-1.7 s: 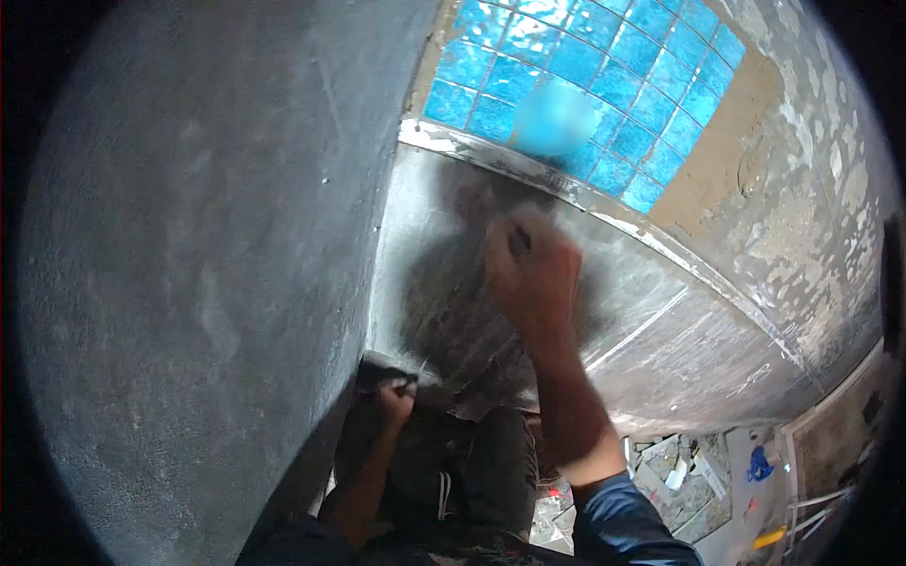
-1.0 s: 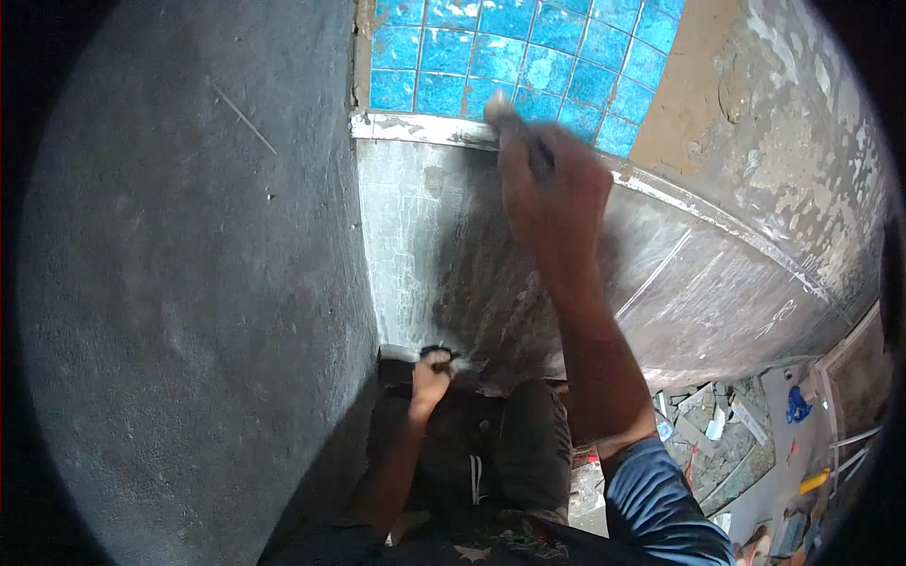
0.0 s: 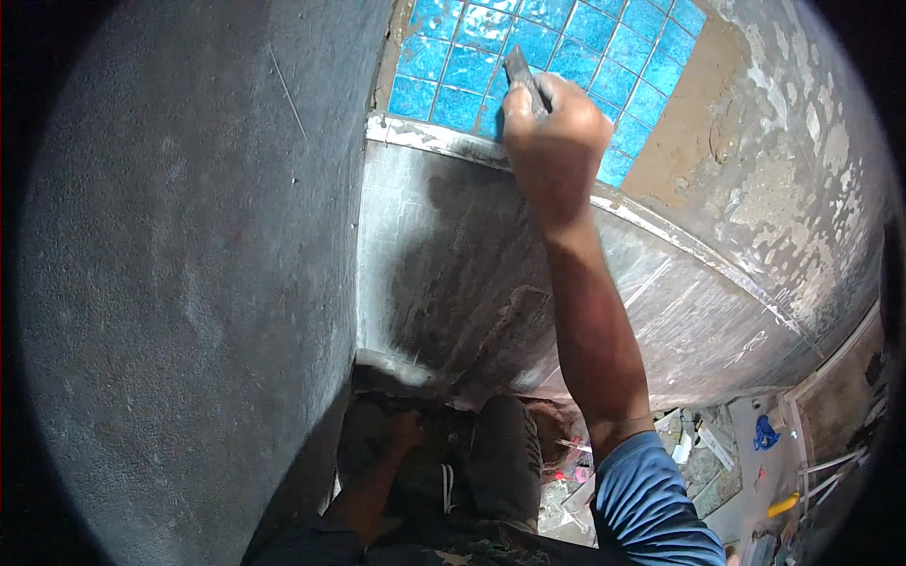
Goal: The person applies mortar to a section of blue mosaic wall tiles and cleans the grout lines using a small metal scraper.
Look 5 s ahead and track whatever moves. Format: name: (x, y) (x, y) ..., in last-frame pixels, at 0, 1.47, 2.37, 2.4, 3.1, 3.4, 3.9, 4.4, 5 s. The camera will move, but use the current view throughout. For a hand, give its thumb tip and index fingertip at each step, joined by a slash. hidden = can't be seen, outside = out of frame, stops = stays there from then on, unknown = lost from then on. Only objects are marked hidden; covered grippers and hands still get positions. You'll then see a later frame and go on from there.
small metal scraper: (525, 81) (564, 144) (551, 124) (553, 123) (593, 144) (582, 141) (582, 144) (579, 152) (574, 159)
right hand: (524, 90)/(530, 99) (577, 152)/(577, 155) (573, 132)/(573, 132) (571, 131)/(572, 131) (592, 148)/(594, 157) (577, 145)/(579, 157) (573, 144)/(578, 158) (570, 145)/(575, 150) (569, 163)/(570, 156)

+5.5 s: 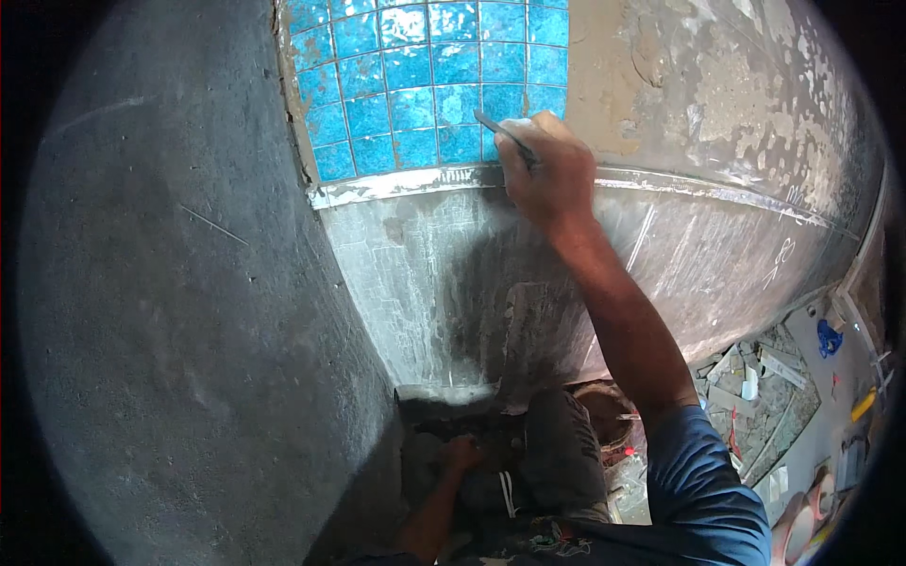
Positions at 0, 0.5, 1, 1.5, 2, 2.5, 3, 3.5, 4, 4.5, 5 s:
small metal scraper: (504, 134) (455, 139) (466, 134) (466, 133) (469, 136) (499, 276) (558, 246) (447, 40) (476, 23) (451, 48) (481, 235)
left hand: (483, 451)/(476, 441) (478, 453)/(472, 445) (478, 450)/(471, 445) (480, 451)/(471, 445) (484, 449)/(477, 442) (469, 453)/(463, 446) (475, 452)/(470, 446) (478, 451)/(473, 444) (480, 451)/(473, 445) (481, 449)/(474, 444) (466, 415)/(473, 418)
right hand: (503, 140)/(508, 140) (465, 141)/(470, 141) (489, 129)/(483, 131) (470, 139)/(480, 138) (478, 140)/(484, 139) (482, 285)/(488, 277) (532, 234)/(533, 236) (461, 38)/(442, 32) (487, 33)/(478, 22) (458, 53)/(458, 51) (463, 241)/(471, 244)

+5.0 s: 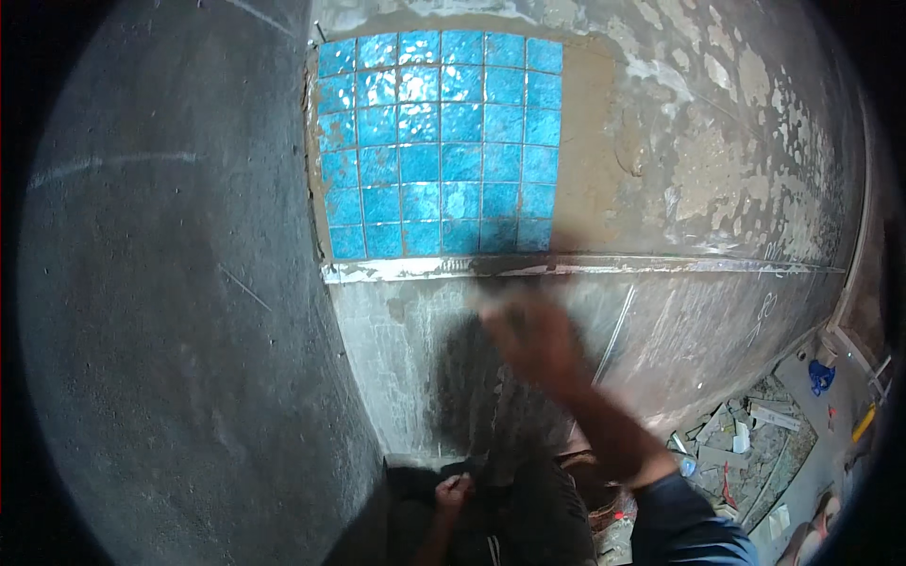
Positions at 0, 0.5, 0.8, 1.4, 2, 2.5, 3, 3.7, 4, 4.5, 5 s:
small metal scraper: (501, 310) (528, 168) (542, 67) (524, 81) (482, 33) (517, 235) (506, 484) hidden hidden hidden hidden
bunch of thin wooden sticks: hidden hidden hidden hidden hidden hidden (850, 422) (850, 422) (850, 422) (850, 422) (699, 470)
left hand: (467, 476)/(473, 480) (468, 468)/(474, 470) (475, 512)/(467, 500) (488, 517)/(481, 504) (487, 512)/(481, 501) (484, 510)/(479, 502) (495, 484)/(495, 477) (467, 515)/(447, 498) (441, 501)/(429, 482) (665, 468)/(671, 448) (715, 432)/(719, 426)
right hand: (484, 314)/(491, 317) (508, 434)/(509, 430) (539, 68)/(546, 86) (524, 93)/(530, 100) (472, 34)/(483, 33) (506, 242)/(514, 243) (500, 485)/(501, 494) (589, 472)/(590, 471) (588, 505)/(592, 508) (627, 516)/(639, 509) (687, 490)/(688, 484)

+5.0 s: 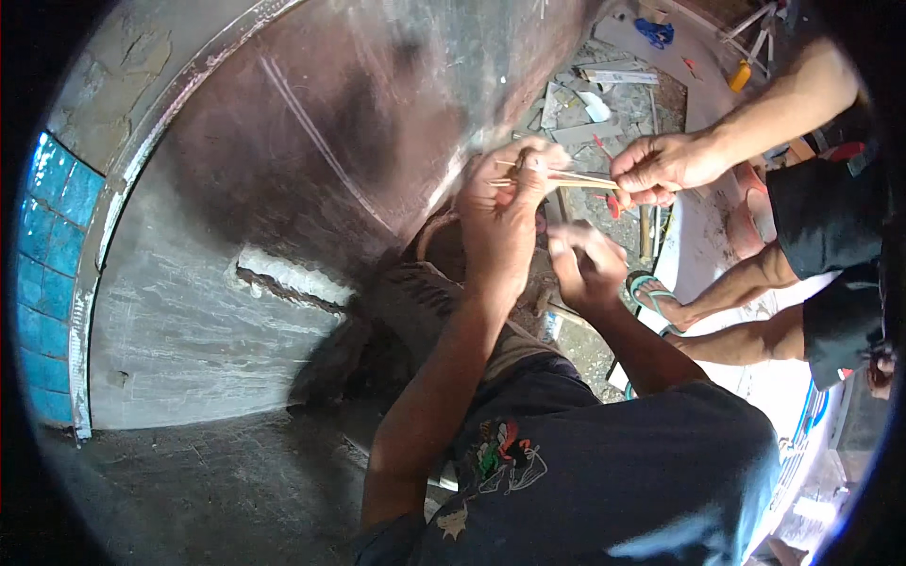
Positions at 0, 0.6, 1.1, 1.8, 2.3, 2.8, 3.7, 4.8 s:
small metal scraper: hidden hidden (256, 357) (253, 369) (468, 214) (407, 234) (253, 294) hidden
bunch of thin wooden sticks: (561, 178) (405, 199) (313, 284) (310, 385) (350, 328) hidden hidden hidden
left hand: (538, 157)/(540, 143) (342, 261)/(348, 228) (273, 361)/(284, 341) (244, 391)/(260, 381) (367, 316)/(375, 312) (403, 333)/(398, 336) (269, 322)/(262, 313) unknown
right hand: (558, 241)/(553, 233) (422, 248)/(412, 239) (270, 356)/(243, 364) (267, 393)/(250, 369) (463, 193)/(460, 202) (532, 296)/(543, 294) (280, 293)/(273, 289) (86, 361)/(75, 364)

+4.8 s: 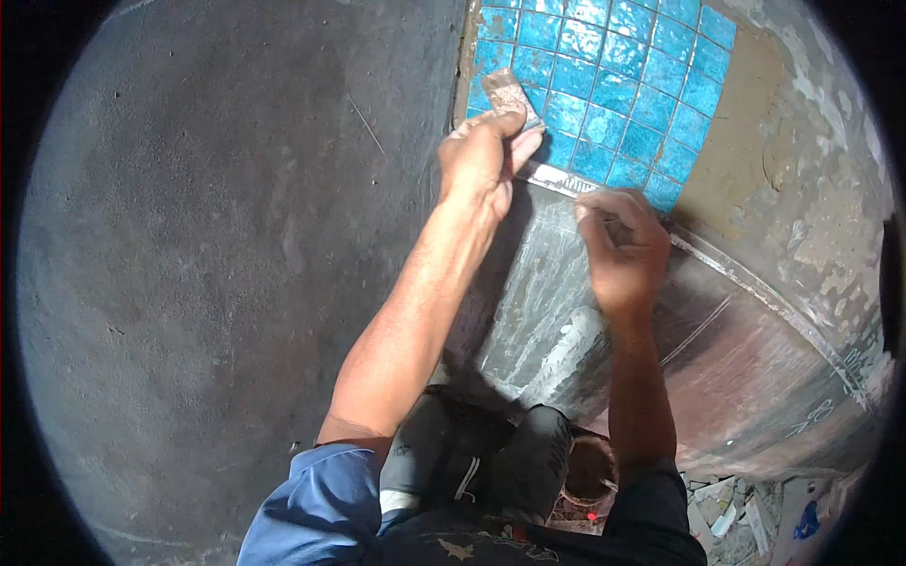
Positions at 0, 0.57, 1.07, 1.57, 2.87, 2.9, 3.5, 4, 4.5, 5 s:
small metal scraper: (512, 102) (521, 96) (502, 99) (534, 163) (516, 85) (517, 84) (509, 84) (517, 85) (522, 90) (524, 88)
left hand: (514, 109)/(517, 109) (515, 96)/(530, 91) (498, 109)/(496, 99) (527, 170)/(506, 150) (528, 98)/(527, 76) (527, 97)/(527, 73) (541, 110)/(527, 67) (555, 102)/(535, 80) (545, 101)/(535, 101) (550, 98)/(539, 101)
right hand: (586, 209)/(586, 197) (627, 163)/(627, 149) (622, 167)/(623, 153) (596, 199)/(591, 187) (533, 89)/(540, 83) (531, 87)/(541, 82) (526, 82)/(536, 79) (533, 79)/(544, 78) (509, 45)/(493, 36) (507, 46)/(500, 43)

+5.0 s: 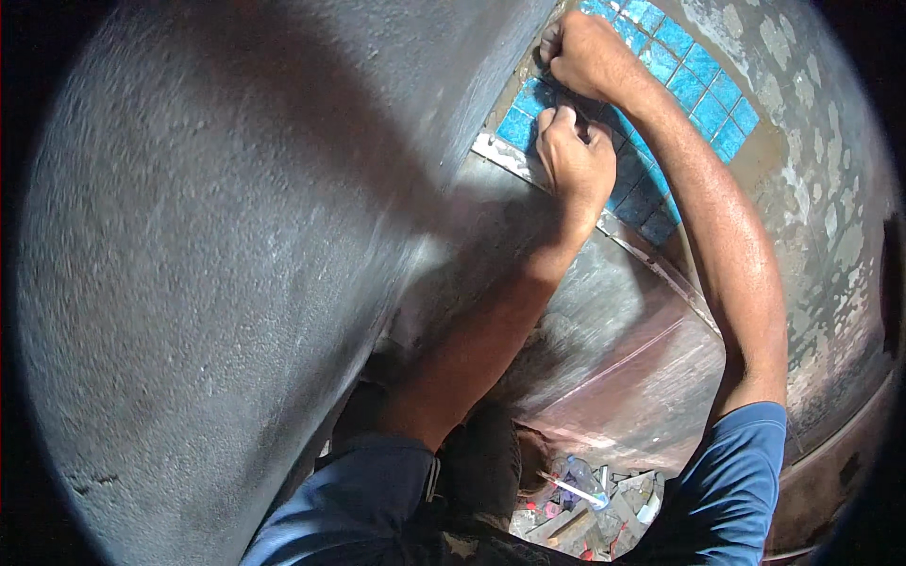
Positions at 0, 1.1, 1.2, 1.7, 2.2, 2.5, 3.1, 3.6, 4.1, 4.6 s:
small metal scraper: (569, 106) (561, 99) (562, 101) (564, 115) (566, 112) (566, 113) (575, 162) (585, 243) (575, 290) (564, 279)
left hand: (591, 124)/(579, 123) (585, 123)/(568, 105) (587, 124)/(575, 109) (589, 121)/(588, 113) (577, 117)/(579, 130) (587, 125)/(590, 114) (570, 180)/(572, 187) (525, 84)/(519, 61) (516, 72)/(513, 64) (512, 75)/(509, 65)
right hand: (563, 60)/(555, 55) (548, 74)/(557, 68) (544, 75)/(551, 71) (548, 62)/(561, 58) (537, 81)/(560, 72) (572, 77)/(584, 84) (578, 202)/(589, 174) (587, 255)/(592, 256) (580, 300)/(582, 299) (569, 288)/(571, 286)

